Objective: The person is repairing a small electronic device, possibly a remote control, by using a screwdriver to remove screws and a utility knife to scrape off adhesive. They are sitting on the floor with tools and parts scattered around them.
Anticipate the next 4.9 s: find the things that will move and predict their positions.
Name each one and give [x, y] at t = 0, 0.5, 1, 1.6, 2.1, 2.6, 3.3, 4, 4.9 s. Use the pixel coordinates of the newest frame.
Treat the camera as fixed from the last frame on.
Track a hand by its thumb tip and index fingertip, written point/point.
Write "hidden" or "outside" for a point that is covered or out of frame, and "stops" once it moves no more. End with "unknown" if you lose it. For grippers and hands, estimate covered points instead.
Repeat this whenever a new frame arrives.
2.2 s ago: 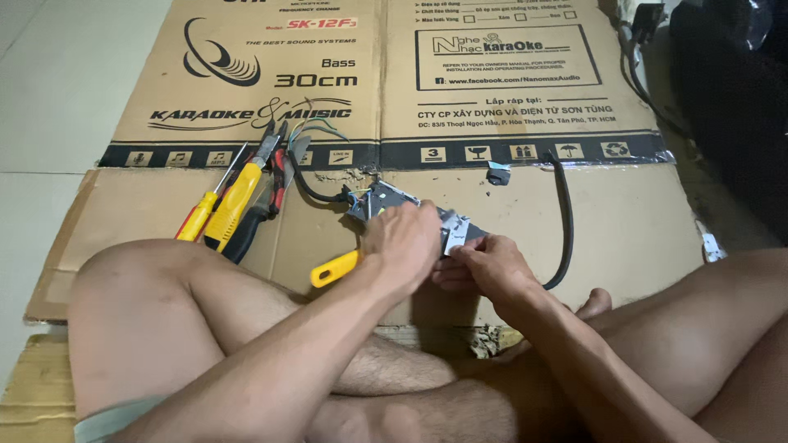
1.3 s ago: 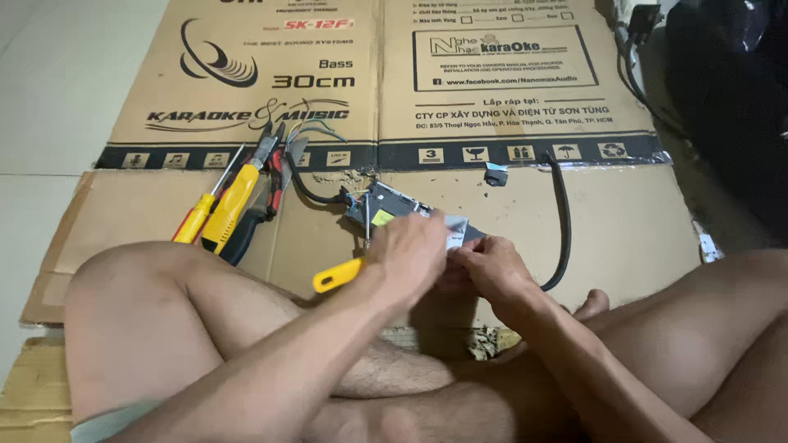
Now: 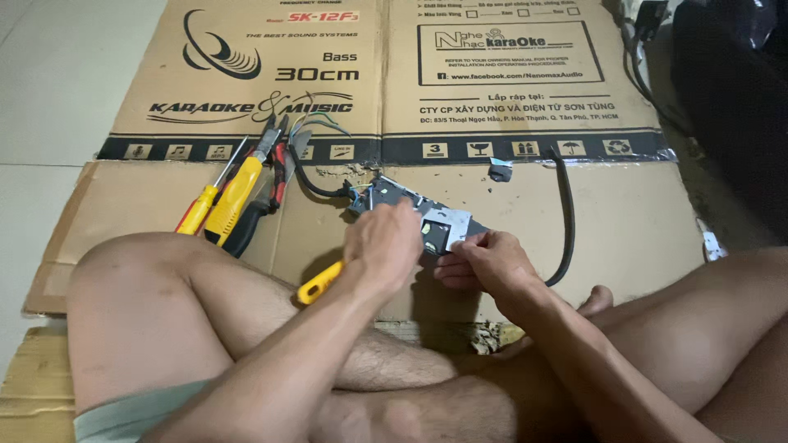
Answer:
black power adapter with cables: [431, 224] [433, 226] [432, 223] [416, 210] [427, 224] [422, 226] [425, 231] [390, 200] [390, 200]
yellow-handled knife: [330, 278] [333, 262] [340, 271] [333, 277] [296, 268] [270, 277] [265, 259] [303, 242] [303, 242]
notched silver metal sheet: [451, 224] [451, 225] [453, 225] [446, 223] [441, 220] [441, 239] [472, 193] [431, 222] [455, 223]
left hand: [415, 227]/[407, 229] [405, 225]/[406, 212] [429, 228]/[425, 225] [433, 246]/[430, 237] [391, 224]/[382, 224] [379, 228]/[372, 230] [370, 212]/[359, 214] [420, 221]/[426, 234] [435, 224]/[452, 226]
right hand: [448, 243]/[451, 250] [447, 244]/[452, 250] [446, 244]/[449, 251] [450, 243]/[455, 250] [434, 245]/[440, 250] [476, 253]/[473, 245] [476, 217]/[482, 225] [446, 233]/[456, 236] [506, 189]/[450, 237]

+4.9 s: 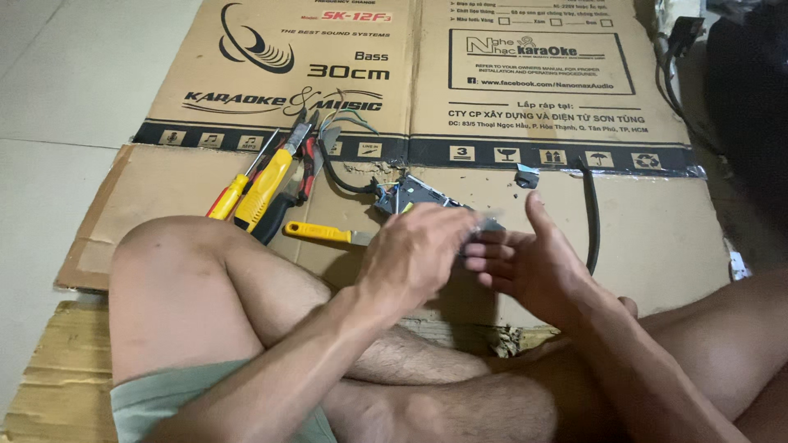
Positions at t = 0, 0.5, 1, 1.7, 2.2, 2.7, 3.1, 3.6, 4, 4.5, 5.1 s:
black power adapter with cables: [421, 197] [421, 197] [421, 197] [442, 225] [455, 220] [461, 246] [456, 255] [460, 252] [458, 252] [455, 249] [447, 259]
yellow-handled knife: [335, 234] [335, 234] [335, 234] [306, 229] [321, 187] [311, 215] stops
notched silver metal sheet: [483, 225] [478, 224] [484, 211] [674, 213] stops
amber-handled screwdriver: [398, 202] [398, 202] [398, 202] [398, 202] [398, 202] [411, 252] [407, 231] [414, 243] [420, 253] [409, 246] [384, 251]
left hand: [467, 224]/[483, 228] [426, 227]/[417, 215] [461, 196]/[454, 213] [369, 261]/[375, 242] [312, 212]/[316, 195] [407, 265]/[408, 279] [402, 257]/[402, 264] [407, 280]/[418, 265] [412, 262]/[419, 256] [404, 248]/[416, 244] [380, 240]/[391, 238]
right hand: [537, 194]/[474, 240] [505, 226]/[499, 232] [510, 217]/[510, 226] [461, 270]/[489, 216] [501, 252]/[504, 203] [473, 281]/[486, 232] [459, 287]/[477, 236] [458, 288]/[476, 237] [456, 288]/[476, 237] [443, 284]/[474, 238] [441, 235]/[447, 224]

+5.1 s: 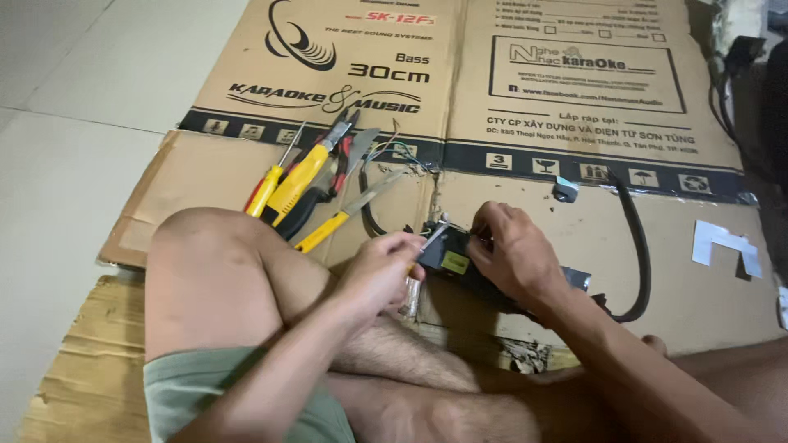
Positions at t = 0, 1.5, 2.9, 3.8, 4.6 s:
black power adapter with cables: [480, 268] [490, 249] [491, 243] [474, 256] [487, 247]
amber-handled screwdriver: [419, 255] [419, 247] [418, 252] [415, 247] [421, 237]
small dark plastic fragment: hidden hidden hidden [441, 213] [590, 148]
left hand: [414, 243]/[424, 242] [414, 266]/[422, 262] [419, 244]/[423, 251] [414, 241]/[419, 244] [427, 248]/[433, 248]
right hand: [474, 243]/[481, 233] [483, 288]/[516, 238] [488, 283]/[515, 234] [446, 220]/[443, 216] [471, 281]/[511, 235]

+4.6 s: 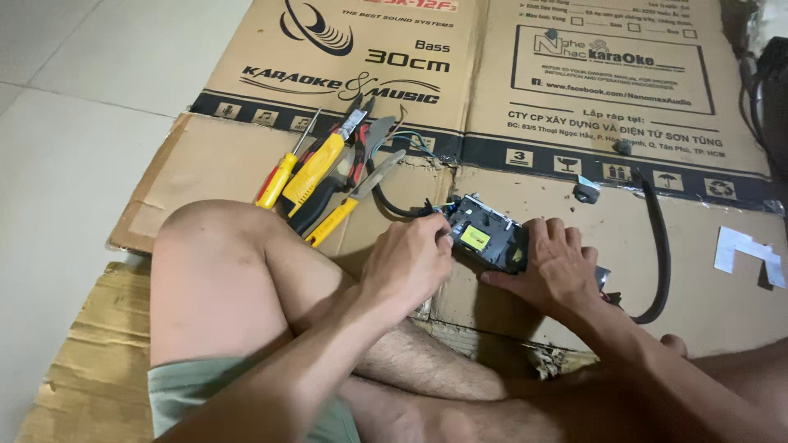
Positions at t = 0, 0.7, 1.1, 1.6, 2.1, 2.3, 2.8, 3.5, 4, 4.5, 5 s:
black power adapter with cables: [505, 245] [506, 249] [500, 254] [500, 251] [502, 249] [502, 249] [505, 250] [500, 246] [494, 239] [482, 256] [488, 262]
amber-handled screwdriver: [443, 234] [445, 232] [447, 237] [449, 243] [445, 243] [450, 242] [451, 239] [451, 234] [434, 236] [423, 246] [430, 250]
left hand: [447, 245]/[452, 245] [436, 237]/[444, 243] [436, 242]/[441, 253] [440, 257]/[454, 253] [436, 242]/[440, 246] [447, 250]/[455, 252] [472, 227]/[483, 231] [460, 266]/[453, 244] [435, 238]/[433, 239] [419, 253]/[423, 248] [426, 259]/[432, 255]
right hand: [487, 279]/[529, 234] [485, 285]/[525, 238] [486, 294]/[517, 239] [488, 287]/[519, 239] [487, 286]/[521, 237] [491, 287]/[520, 236] [486, 287]/[521, 237] [485, 284]/[518, 235] [476, 244]/[490, 205] [469, 217]/[474, 219] [454, 239]/[471, 218]

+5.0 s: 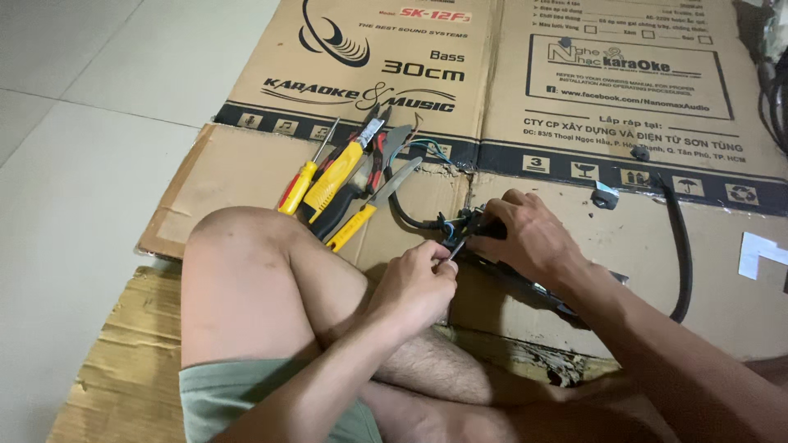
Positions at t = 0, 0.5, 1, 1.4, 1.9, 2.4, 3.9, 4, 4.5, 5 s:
black power adapter with cables: [507, 268] [500, 268] [505, 268] [517, 263] [519, 255] stops
small dark plastic fragment: hidden hidden [475, 217] [504, 193] [632, 96] stops
left hand: [446, 265]/[450, 261] [443, 258]/[440, 254] [442, 266]/[438, 260] [443, 268]/[441, 261] [447, 274]/[449, 273] [434, 265]/[441, 266] [455, 251]/[447, 264] [458, 249]/[450, 261] [452, 248]/[451, 262] [469, 275]/[470, 252]
right hand: [472, 245]/[488, 225] [486, 233]/[484, 224] [483, 229]/[483, 227] [517, 186]/[510, 193] [488, 270]/[531, 223] [490, 285]/[533, 248] [485, 280]/[533, 249] [485, 280]/[533, 250] [483, 281]/[534, 250] [478, 283]/[537, 260]

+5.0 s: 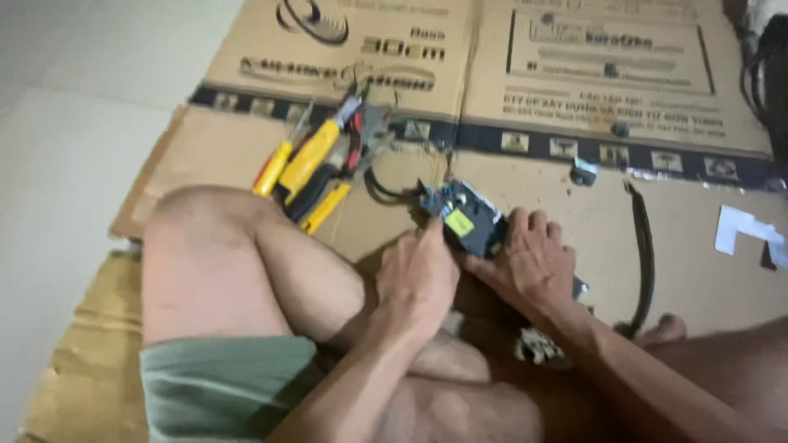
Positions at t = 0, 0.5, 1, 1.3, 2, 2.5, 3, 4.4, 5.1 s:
amber-handled screwdriver: hidden [432, 221] [429, 222] [427, 223] [410, 224] [399, 224] [412, 232] hidden [477, 237]
left hand: [440, 249]/[443, 228] [415, 247]/[421, 233] [439, 243]/[434, 250] [432, 261]/[426, 228] [431, 250]/[428, 238] [404, 215]/[411, 222] [408, 229]/[415, 223] [449, 236]/[453, 244] [466, 272]/[471, 242]
right hand: [454, 260]/[514, 237] [456, 256]/[511, 233] [457, 259]/[512, 233] [454, 257]/[513, 237] [456, 254]/[512, 235] [472, 266]/[511, 234] [440, 235]/[442, 211] [491, 277]/[523, 227] [500, 271]/[530, 228]

